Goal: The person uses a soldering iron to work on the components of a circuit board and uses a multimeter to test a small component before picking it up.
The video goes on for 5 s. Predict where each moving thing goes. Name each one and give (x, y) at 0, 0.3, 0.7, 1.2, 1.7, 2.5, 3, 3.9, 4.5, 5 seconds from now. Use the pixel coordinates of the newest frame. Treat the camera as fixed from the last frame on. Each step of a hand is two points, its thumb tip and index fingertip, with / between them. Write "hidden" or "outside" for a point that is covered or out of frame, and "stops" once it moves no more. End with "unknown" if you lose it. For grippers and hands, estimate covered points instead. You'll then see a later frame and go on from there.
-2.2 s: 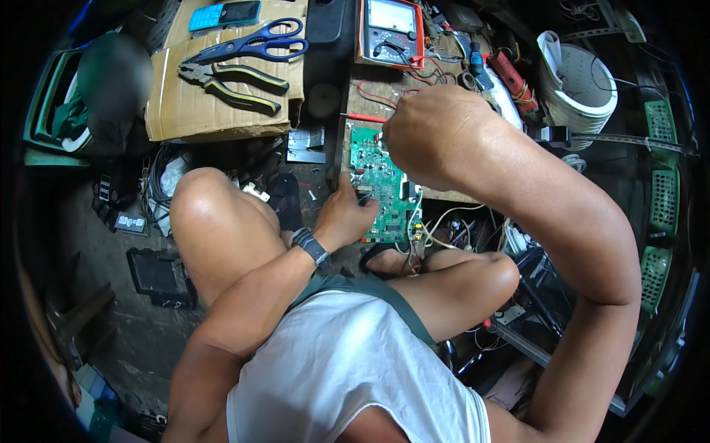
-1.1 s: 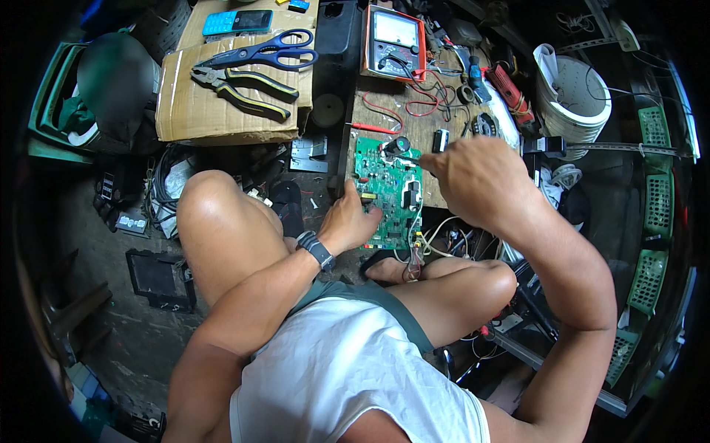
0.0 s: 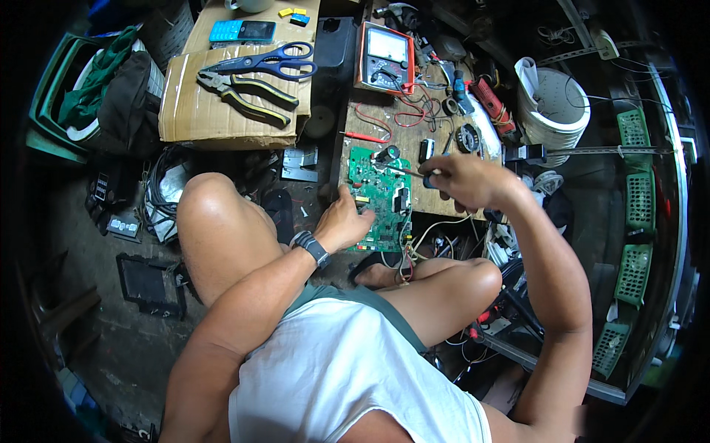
green circuit board: (379, 199) (375, 201) (375, 199) (375, 201) (372, 200) (372, 203) (371, 202) (370, 198) (365, 200) (383, 206)
blue-handled screwdriver: (422, 176) (402, 177) (399, 199) (412, 213) (415, 212) (421, 210) (430, 209) (427, 226) (460, 223) (464, 221)
left hand: (368, 211)/(345, 191) (368, 213)/(346, 193) (366, 212)/(344, 194) (366, 213)/(343, 191) (366, 212)/(344, 195) (361, 214)/(341, 192) (362, 213)/(339, 193) (364, 210)/(338, 191) (353, 212)/(327, 191) (372, 180)/(378, 135)
right hand: (434, 181)/(426, 175) (409, 216)/(414, 209) (391, 252)/(405, 206) (415, 245)/(416, 210) (415, 200)/(412, 187) (428, 247)/(427, 218) (417, 240)/(421, 209) (410, 244)/(416, 226) (448, 233)/(446, 218) (437, 226)/(432, 209)

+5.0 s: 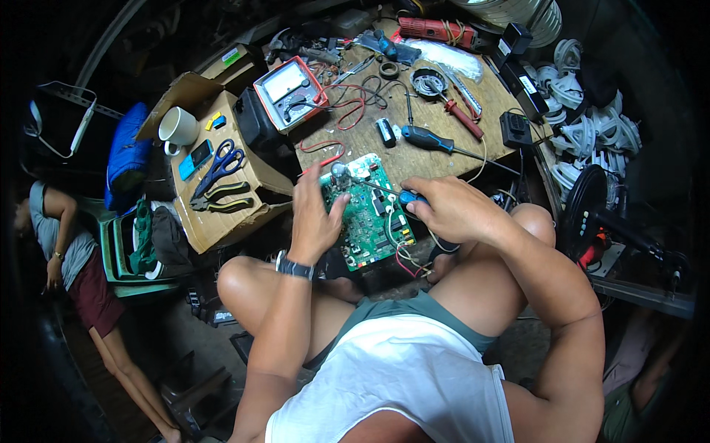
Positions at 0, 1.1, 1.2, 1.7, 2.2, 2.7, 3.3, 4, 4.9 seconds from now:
green circuit board: (367, 213) (318, 152) (310, 149) (315, 169) (311, 174) (329, 177) stops
blue-handled screwdriver: (402, 196) (485, 61) (473, 56) (479, 72) stops
red-handled soldering iron: (451, 107) (451, 107) (451, 107) (451, 108) (457, 83) (384, 132) (392, 132) (390, 135) (390, 142)
left hand: (344, 197)/(317, 160) (278, 153)/(278, 126) (278, 153)/(266, 131) (277, 172)/(274, 166) (292, 185)/(279, 170) (308, 191)/(295, 175) (316, 186)/(299, 170) stops
right hand: (416, 206)/(407, 189) (485, 85)/(481, 60) (481, 80)/(474, 58) (450, 121)/(457, 112) (459, 95)/(469, 89) (396, 149)/(399, 137) (407, 151)/(402, 138) (404, 153)/(400, 140) (400, 159)/(395, 147)

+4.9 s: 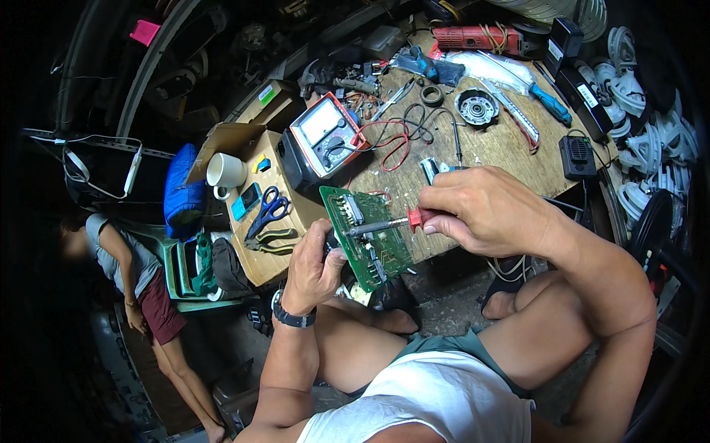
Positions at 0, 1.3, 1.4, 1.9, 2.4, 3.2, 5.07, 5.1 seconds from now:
green circuit board: (367, 235) (369, 234) (370, 234) (369, 234) (369, 234) (371, 233) (381, 226) (382, 227)
red-handled soldering iron: (415, 219) (417, 216) (419, 216) (421, 217) (422, 213) (425, 211) (439, 203) (440, 202)
left hand: (350, 249)/(337, 228) (352, 249)/(339, 226) (354, 248)/(340, 225) (354, 247)/(341, 225) (360, 246)/(343, 227) (362, 245)/(342, 225) (377, 237)/(350, 222) (380, 236)/(351, 223)
right hand: (434, 227)/(430, 210) (437, 224)/(435, 212) (439, 224)/(437, 212) (439, 228)/(436, 214) (442, 222)/(440, 208) (446, 221)/(444, 207) (460, 210)/(457, 196) (461, 210)/(457, 196)

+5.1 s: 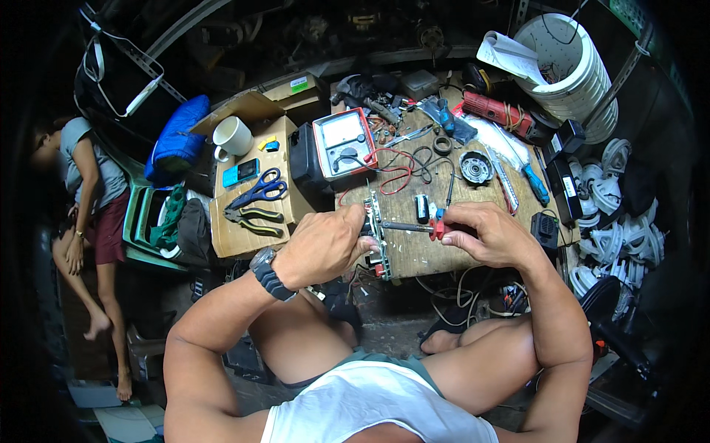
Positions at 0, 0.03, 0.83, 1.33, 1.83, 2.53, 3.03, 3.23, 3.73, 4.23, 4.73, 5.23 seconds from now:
green circuit board: (377, 235) (378, 235) (381, 233) (381, 230) (380, 228) (381, 227) (382, 229) (386, 229) (389, 226) (372, 231) (362, 239) (352, 243)
red-handled soldering iron: (436, 229) (437, 229) (441, 230) (440, 227) (438, 226) (439, 227) (436, 226) (440, 226) (442, 224) (437, 214) (409, 228) (404, 245)
left hand: (371, 242)/(351, 222) (374, 242)/(352, 223) (378, 241)/(365, 214) (378, 238)/(363, 210) (381, 240)/(363, 214) (383, 239)/(364, 213) (383, 240)/(364, 215) (389, 240)/(364, 219) (391, 239)/(368, 217) (376, 244)/(353, 223) (352, 249)/(334, 228) (333, 252)/(327, 228)
right hand: (447, 241)/(447, 229) (448, 241)/(448, 229) (450, 242)/(451, 231) (448, 241)/(448, 227) (449, 240)/(451, 227) (449, 240)/(453, 228) (448, 238)/(448, 227) (451, 239)/(450, 226) (453, 238)/(451, 226) (441, 239)/(448, 221) (412, 260)/(428, 239) (414, 268)/(418, 246)

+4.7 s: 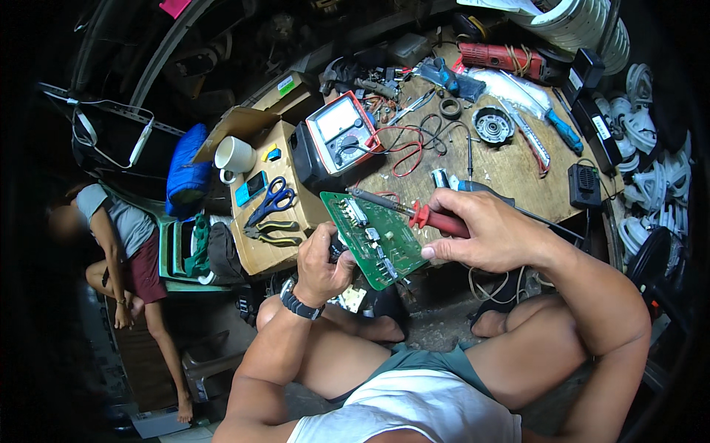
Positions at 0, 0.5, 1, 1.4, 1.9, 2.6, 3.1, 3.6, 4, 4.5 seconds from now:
green circuit board: (375, 236) (366, 240) (370, 240) (375, 236) (380, 234) (383, 233) (382, 233) (384, 231) (387, 229) (390, 226)
red-handled soldering iron: (419, 216) (419, 236) (420, 235) (426, 232) (430, 229) (437, 229) (436, 234) (439, 228) (444, 216) (447, 204)
left hand: (364, 250)/(343, 230) (346, 255)/(338, 230) (355, 256)/(339, 226) (365, 251)/(347, 223) (370, 248)/(352, 219) (370, 246)/(354, 217) (369, 248)/(354, 218) (372, 246)/(355, 216) (373, 243)/(357, 212) (377, 238)/(362, 211)
right hand: (427, 254)/(445, 223) (434, 260)/(437, 232) (431, 249)/(434, 234) (437, 245)/(440, 232) (442, 243)/(444, 227) (449, 243)/(451, 230) (451, 251)/(454, 236) (457, 242)/(459, 228) (461, 228)/(464, 215) (462, 214)/(467, 201)

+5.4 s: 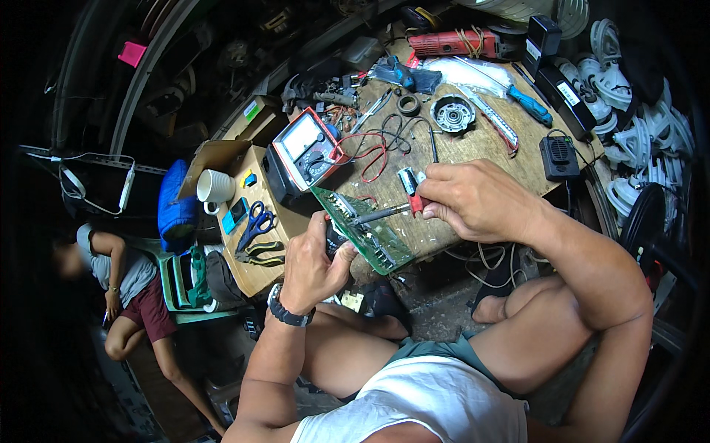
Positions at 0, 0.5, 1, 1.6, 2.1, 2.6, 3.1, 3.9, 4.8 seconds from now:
right hand: (433, 211)/(435, 201) (434, 210)/(433, 200) (438, 209)/(435, 199) (438, 214)/(435, 201) (442, 217)/(440, 205) (450, 219)/(441, 202) (436, 221)/(445, 214) (439, 221)/(443, 211) (437, 227)/(442, 217)

